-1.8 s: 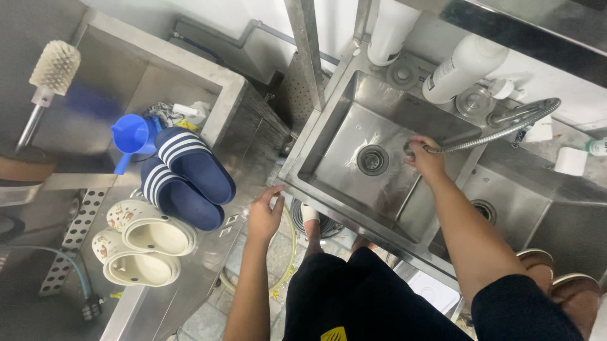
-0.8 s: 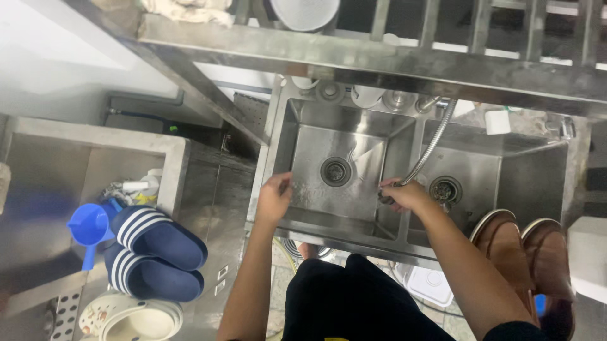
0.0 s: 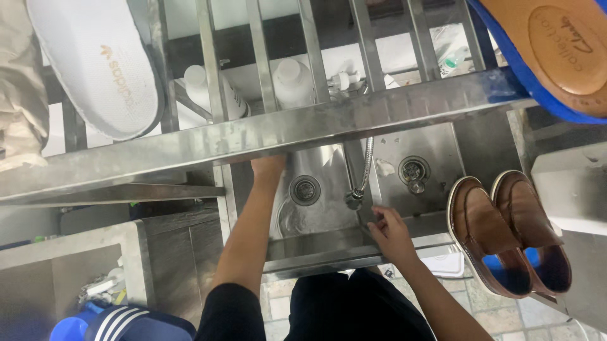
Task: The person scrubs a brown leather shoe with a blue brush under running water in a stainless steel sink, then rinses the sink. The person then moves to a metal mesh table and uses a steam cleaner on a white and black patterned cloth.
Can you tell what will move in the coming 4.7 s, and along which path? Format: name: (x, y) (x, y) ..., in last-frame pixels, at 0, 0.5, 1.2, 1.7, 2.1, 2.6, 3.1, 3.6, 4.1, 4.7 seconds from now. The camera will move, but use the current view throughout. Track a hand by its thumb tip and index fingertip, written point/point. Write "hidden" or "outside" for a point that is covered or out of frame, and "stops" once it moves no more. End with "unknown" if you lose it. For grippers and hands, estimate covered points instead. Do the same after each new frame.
white and black patterned cloth: (88, 294) (88, 294) (88, 294) (88, 294) (88, 294) (88, 294) (97, 289) (9, 327) outside (349, 336)
left hand: (283, 141)/(276, 130) (314, 203)/(308, 184) (308, 190)/(305, 184) (304, 191)/(300, 192) (216, 273)/(209, 266) (83, 303)/(86, 299) (121, 278)/(118, 276) outside outside outside
right hand: (369, 225)/(373, 209) (351, 238)/(349, 226) (354, 233)/(352, 224) (335, 235)/(343, 229) (276, 248)/(262, 233) (208, 272)/(204, 264) (226, 263)/(225, 256) (215, 279)/(213, 273) (233, 311)/(223, 289) (361, 315)/(347, 299)

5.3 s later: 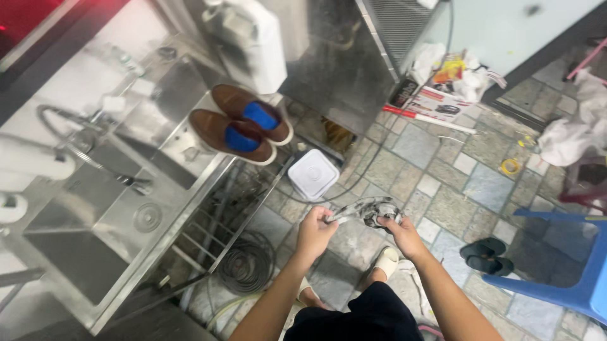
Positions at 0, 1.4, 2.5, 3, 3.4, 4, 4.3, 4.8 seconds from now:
white and black patterned cloth: (368, 210) (368, 41) (342, 4) (338, 21) (337, 25) outside outside outside
left hand: (338, 223)/(331, 215) (362, 49)/(355, 53) (347, 36)/(332, 45) (340, 45)/(329, 39) (344, 40)/(335, 33) outside/(310, 1) outside outside
right hand: (381, 220)/(377, 217) (395, 25)/(391, 16) outside (358, 1)/outside (344, 7)/(346, 6) outside outside outside

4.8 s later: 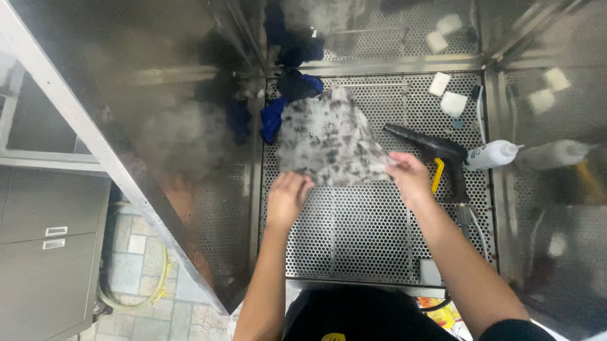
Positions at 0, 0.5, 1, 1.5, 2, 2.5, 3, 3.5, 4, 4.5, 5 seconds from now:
white and black patterned cloth: (327, 140) (332, 155) (347, 181) (348, 183) (349, 181) (345, 183) (345, 182) (337, 173) (334, 174) (352, 183) (344, 181)
black steam gun with yellow trigger: (444, 151) (444, 151) (444, 151) (444, 151) (444, 151) (444, 151) (449, 150) (481, 244) (476, 285) (451, 290) (436, 254)
left hand: (314, 183)/(306, 181) (311, 202)/(309, 193) (306, 238)/(304, 233) (304, 215)/(295, 214) (304, 230)/(297, 230) (286, 234)/(280, 234) (393, 220)/(389, 207) (402, 163)/(392, 155) (390, 129)/(372, 127) (405, 112)/(403, 111) (398, 246)/(400, 230)
right hand: (387, 168)/(389, 155) (390, 195)/(389, 188) (411, 229)/(410, 224) (381, 146)/(382, 132) (391, 121)/(395, 114) (427, 184)/(439, 170) (455, 197)/(469, 188) (481, 288)/(485, 273) (477, 323)/(465, 301) (450, 317)/(439, 302) (426, 273)/(427, 289)

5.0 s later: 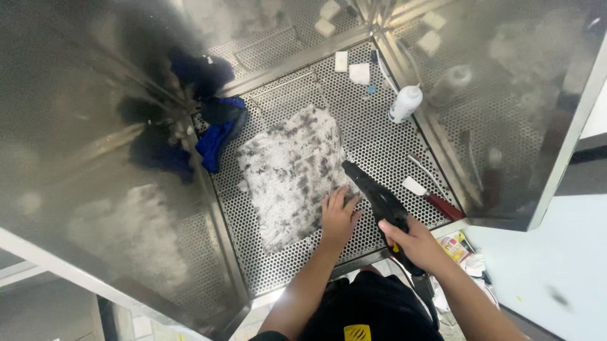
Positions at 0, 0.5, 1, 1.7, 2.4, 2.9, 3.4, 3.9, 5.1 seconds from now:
black steam gun with yellow trigger: (387, 206) (389, 207) (381, 201) (377, 191) (375, 186) (393, 191) (373, 181) (369, 173) (361, 155)
left hand: (361, 214)/(357, 199) (362, 206)/(360, 202) (362, 205)/(360, 202) (359, 207)/(360, 202) (359, 208)/(362, 201) (363, 203)/(358, 181) (364, 207)/(342, 161) stops
right hand: (383, 226)/(392, 239) (381, 228)/(390, 241) (374, 222)/(383, 235) (370, 210)/(377, 222) (372, 207)/(377, 217) (387, 211)/(394, 227) (367, 200)/(376, 213) (362, 190)/(369, 203) (354, 171)/(363, 185)

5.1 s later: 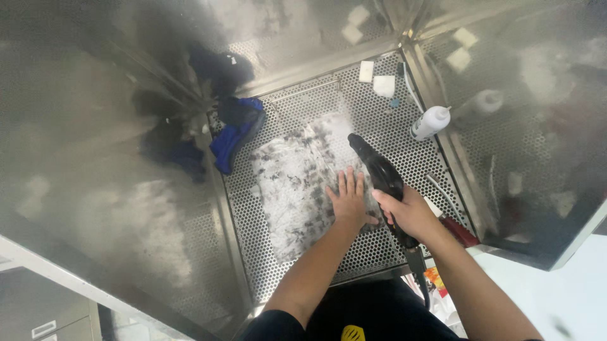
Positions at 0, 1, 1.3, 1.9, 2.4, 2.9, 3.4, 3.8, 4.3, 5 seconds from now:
black steam gun with yellow trigger: (383, 175) (378, 180) (374, 183) (370, 177) (366, 175) (363, 172) (387, 200) (426, 225) (419, 208) (416, 219)
left hand: (376, 225)/(359, 173) (376, 225)/(359, 174) (374, 224)/(359, 178) (374, 224)/(359, 177) (375, 222)/(355, 179) (372, 221)/(360, 186) (368, 216)/(354, 185) (356, 171)/(339, 142) (371, 191)/(353, 166) (376, 232)/(374, 216)
right hand: (377, 193)/(384, 208) (372, 196)/(379, 210) (367, 199)/(375, 214) (364, 195)/(371, 207) (360, 194)/(368, 208) (357, 189)/(365, 203) (382, 223)/(383, 225) (421, 252)/(419, 251) (417, 231)/(416, 230) (410, 242)/(412, 247)

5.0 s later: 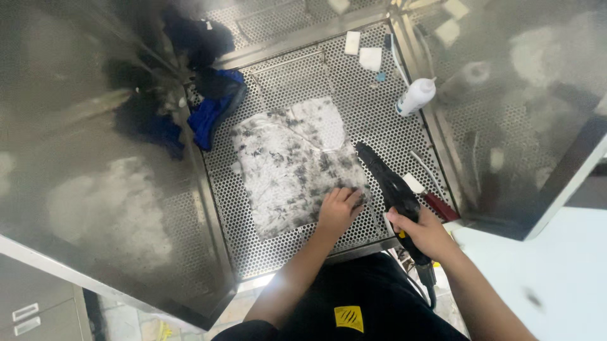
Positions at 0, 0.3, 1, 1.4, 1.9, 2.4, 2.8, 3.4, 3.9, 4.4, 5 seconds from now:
black steam gun with yellow trigger: (398, 193) (391, 232) (370, 233) (364, 214) (357, 203) (356, 196) (354, 193) (350, 187) (347, 182) (336, 175) (325, 168)
left hand: (359, 208)/(358, 193) (366, 217)/(369, 211) (266, 201)/(245, 192) (255, 208)/(241, 200) (307, 228)/(300, 211) (330, 208)/(333, 170) (329, 211)/(331, 166) (329, 212)/(336, 172) (330, 212)/(337, 170) (329, 212)/(334, 175) (329, 213)/(329, 175)
right hand: (392, 216)/(394, 222) (382, 254)/(385, 258) (361, 255)/(369, 263) (357, 236)/(366, 248) (351, 224)/(361, 239) (348, 217)/(360, 235) (345, 211)/(357, 229) (343, 205)/(353, 222) (339, 199)/(351, 217) (329, 194)/(341, 209) (318, 187)/(326, 199)

